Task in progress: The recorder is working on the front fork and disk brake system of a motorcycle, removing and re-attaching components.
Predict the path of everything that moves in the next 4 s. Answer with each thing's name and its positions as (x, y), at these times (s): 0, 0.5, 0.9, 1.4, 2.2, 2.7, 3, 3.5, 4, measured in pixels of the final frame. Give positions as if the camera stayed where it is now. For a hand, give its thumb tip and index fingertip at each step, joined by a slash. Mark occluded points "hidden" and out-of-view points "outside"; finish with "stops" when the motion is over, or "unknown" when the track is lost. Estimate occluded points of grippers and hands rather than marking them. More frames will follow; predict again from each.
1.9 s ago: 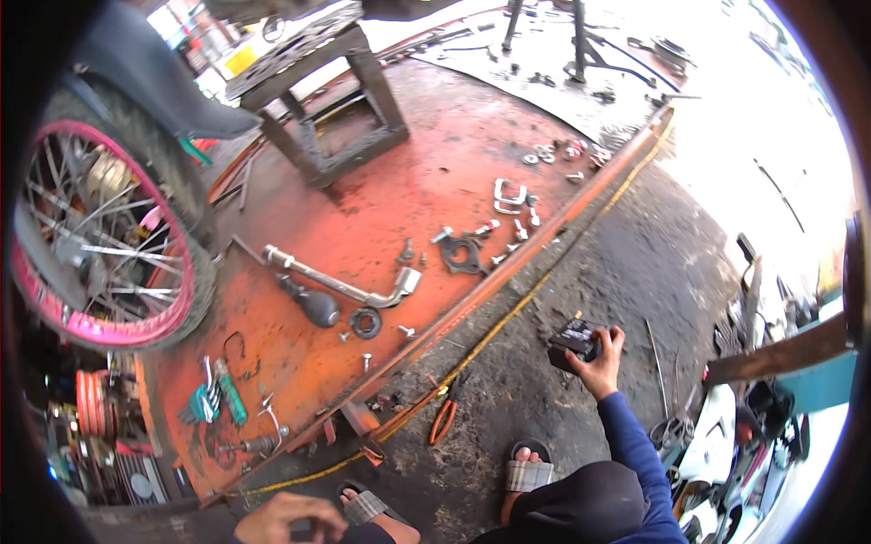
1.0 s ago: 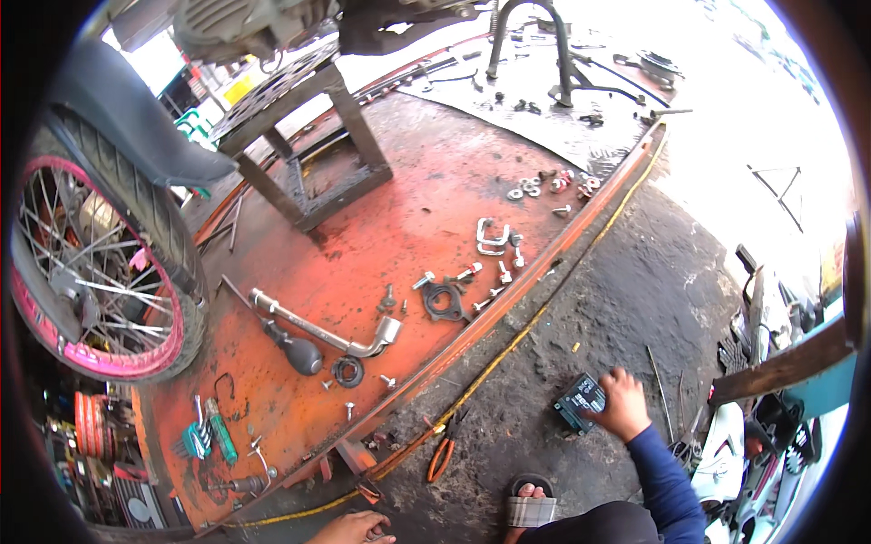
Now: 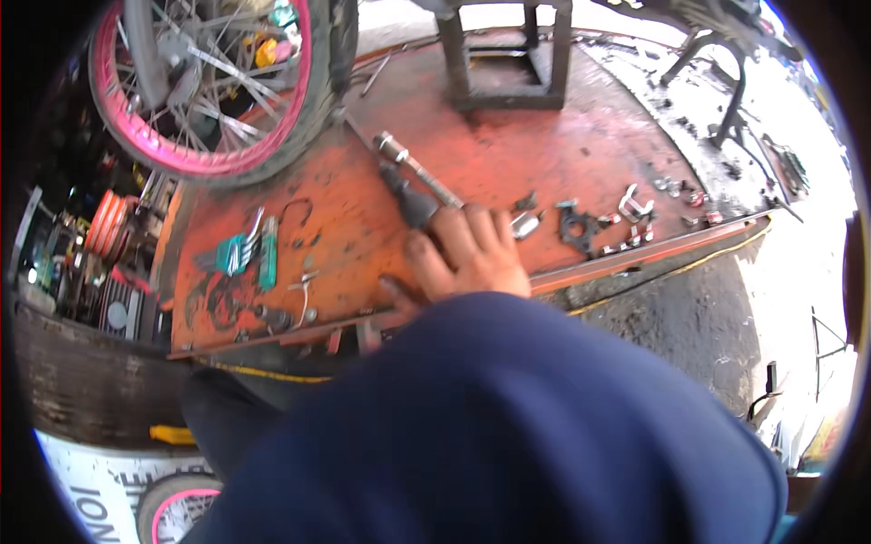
left hand: (568, 479)/(579, 452) (624, 518)/(632, 501) (635, 482)/(641, 463) (540, 505)/(560, 484) (370, 352)/(356, 285) (364, 361)/(353, 275) (370, 357)/(363, 267) (374, 350)/(369, 260) (363, 348)/(358, 265)
right hand: (395, 287)/(412, 249) (380, 281)/(397, 252) (373, 292)/(390, 258) (384, 292)/(391, 260) (483, 281)/(497, 268) (475, 287)/(494, 279) (485, 290)/(492, 275) (480, 291)/(488, 273) (478, 290)/(487, 274)

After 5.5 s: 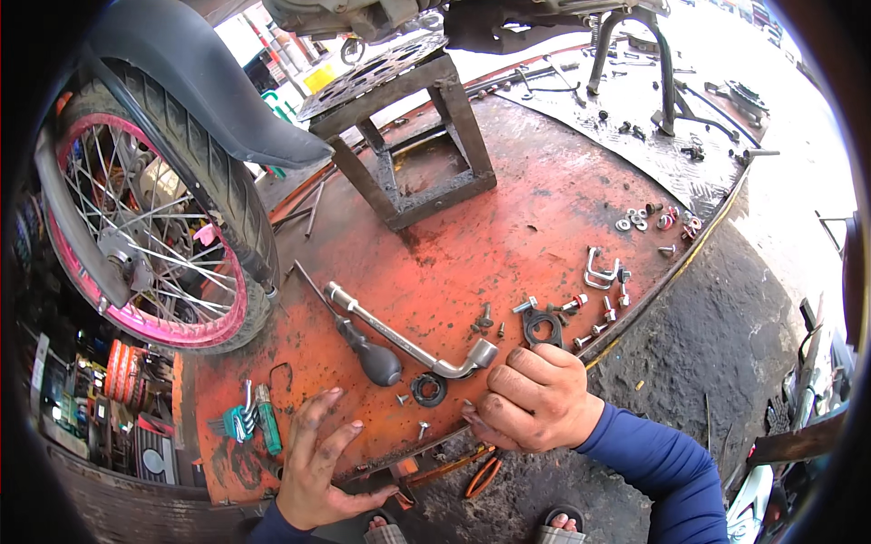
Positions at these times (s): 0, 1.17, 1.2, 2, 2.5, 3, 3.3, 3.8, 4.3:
right hand: (484, 420)/(489, 403) (472, 409)/(500, 406) (472, 409)/(499, 406) (484, 419)/(495, 405) (480, 422)/(488, 405) (482, 417)/(499, 404) (484, 404)/(510, 403) stops

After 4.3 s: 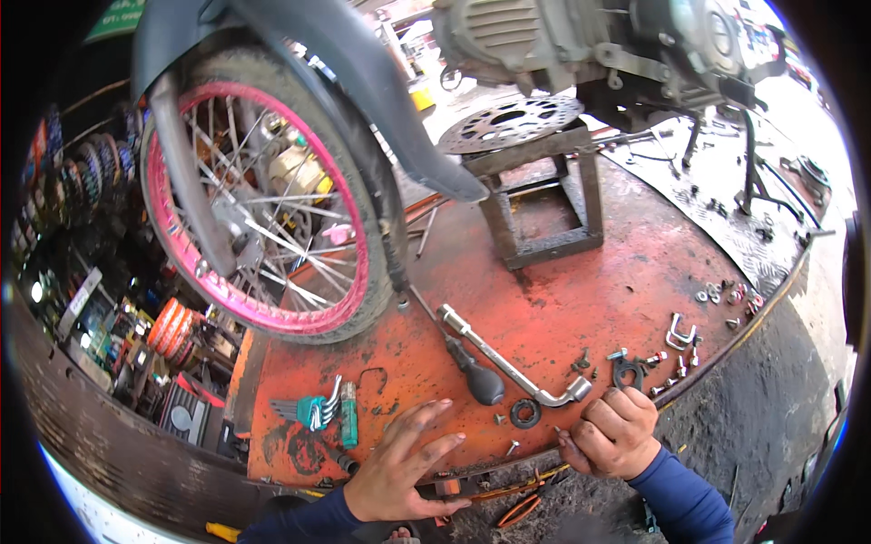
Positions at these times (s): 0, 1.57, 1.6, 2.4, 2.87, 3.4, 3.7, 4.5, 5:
motorcycle front wheel with pink rim: (265, 204) (265, 204) (265, 204) (265, 204) (265, 204) (265, 204) (265, 204) (265, 204) (284, 200)
left hand: (468, 502)/(469, 435) (455, 492)/(456, 429) (456, 493)/(457, 430) (459, 495)/(454, 428) (462, 498)/(462, 427) (462, 505)/(460, 436) (462, 510)/(461, 441) (442, 514)/(435, 448) (197, 251)/(183, 261)
right hand: (566, 433)/(589, 431) (555, 438)/(572, 425) (555, 438)/(572, 426) (554, 440)/(567, 426) (560, 442)/(574, 429) (565, 429)/(584, 430) (565, 431)/(583, 430) (572, 421)/(586, 412) (479, 226)/(502, 206)

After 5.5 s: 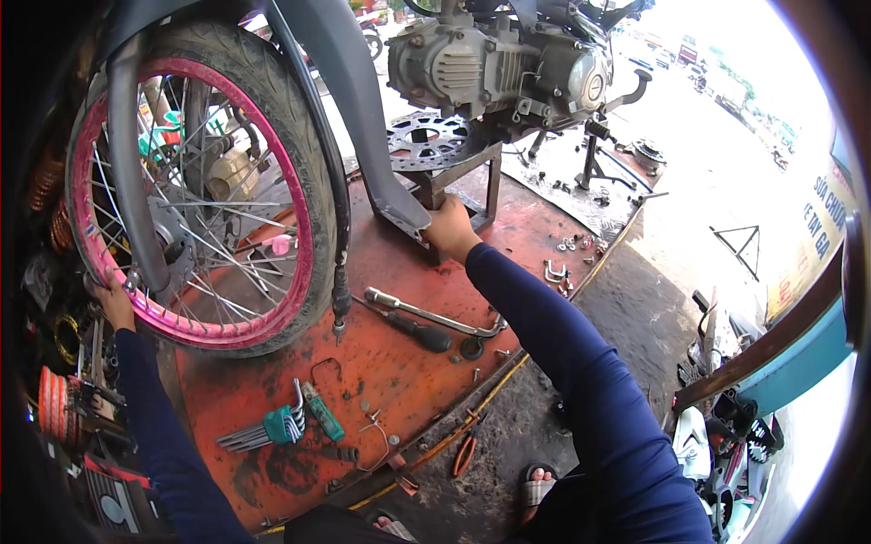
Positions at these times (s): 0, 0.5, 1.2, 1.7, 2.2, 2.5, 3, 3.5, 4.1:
small black motorcycle battery: (559, 409) (559, 409) (559, 409) (559, 409) (559, 409) (559, 409) (585, 406) (580, 415) outside
metal stool with brake disc top: (442, 177) (462, 199) (510, 230) (667, 280) (709, 452) (672, 500) (675, 507) (683, 499) (708, 522)
motorcycle front wheel with pink rim: (193, 197) (217, 203) (231, 198) (200, 292) stops
left hand: (108, 266)/(96, 274) (130, 253)/(125, 254) (147, 249)/(136, 247) (124, 343)/(125, 343) outside (546, 449)/(549, 437) (564, 409)/(578, 403) (563, 438)/(558, 400) outside
right hand: (409, 206)/(416, 216) (441, 230)/(446, 247) (524, 261)/(538, 286) (725, 299)/(743, 319) (733, 472)/(738, 480) (679, 542)/outside outside (687, 541)/outside (728, 522)/(734, 528)

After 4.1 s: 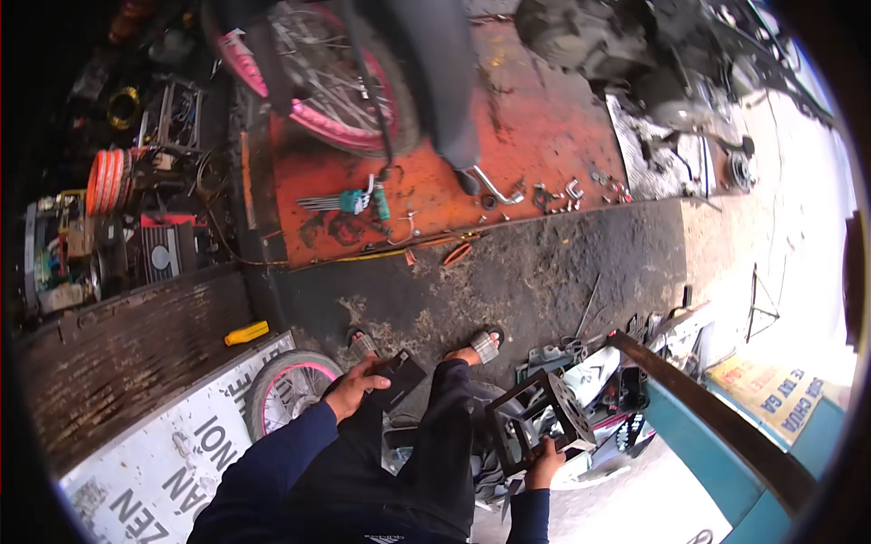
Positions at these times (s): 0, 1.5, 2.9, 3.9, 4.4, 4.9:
small black motorcycle battery: (396, 379) (124, 201) (147, 81) (136, 103) (145, 101) (132, 85)
metal stool with brake disc top: (540, 419) hidden outside (184, 22) stops
left hand: (386, 381)/(395, 363) (121, 195)/(132, 193) (146, 81)/(152, 81) (130, 104)/(135, 106) (137, 102)/(142, 104) (131, 87)/(138, 84)
right hand: (549, 436)/(548, 445) (231, 156)/(237, 159) outside (187, 19)/(188, 19) (190, 30)/(192, 30) (149, 66)/(153, 64)

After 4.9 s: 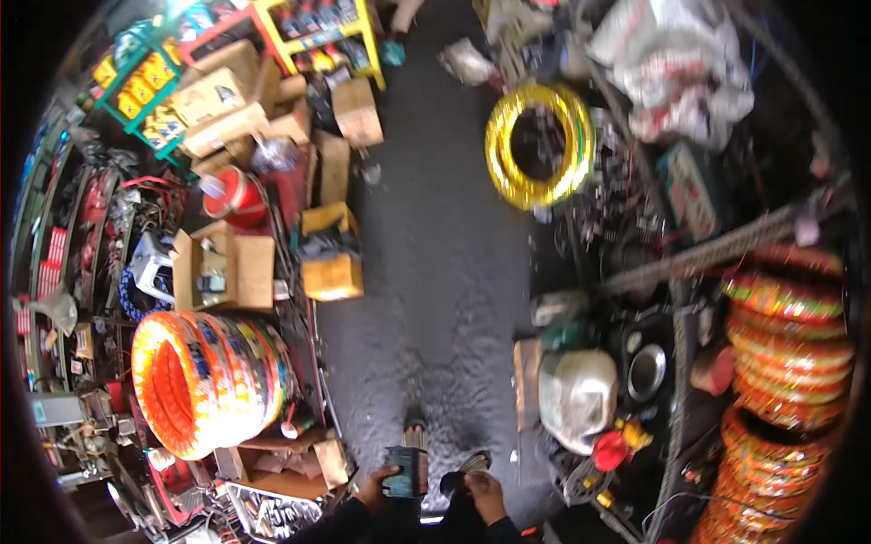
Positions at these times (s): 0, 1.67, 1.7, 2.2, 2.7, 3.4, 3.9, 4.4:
small black motorcycle battery: (404, 472) (305, 73) (304, 75) (306, 76) (295, 70) hidden hidden hidden
dark cloth rag: (327, 245) (327, 245) (327, 245) (327, 245) (306, 254) (382, 174) (353, 329) (404, 517)
left hand: (398, 466)/(413, 464) (390, 165)/(395, 171) (398, 158)/(404, 164) (521, 94)/(529, 102) (317, 237)/(319, 250) (373, 228)/(371, 220) (379, 339)/(377, 356) (448, 540)/(437, 532)
right hand: (465, 480)/(472, 475) (316, 70)/(299, 70) (314, 70)/(297, 71) (315, 78)/(300, 73) (369, 66)/(360, 64) (368, 190)/(369, 201) (271, 360)/(300, 342) outside/(411, 537)

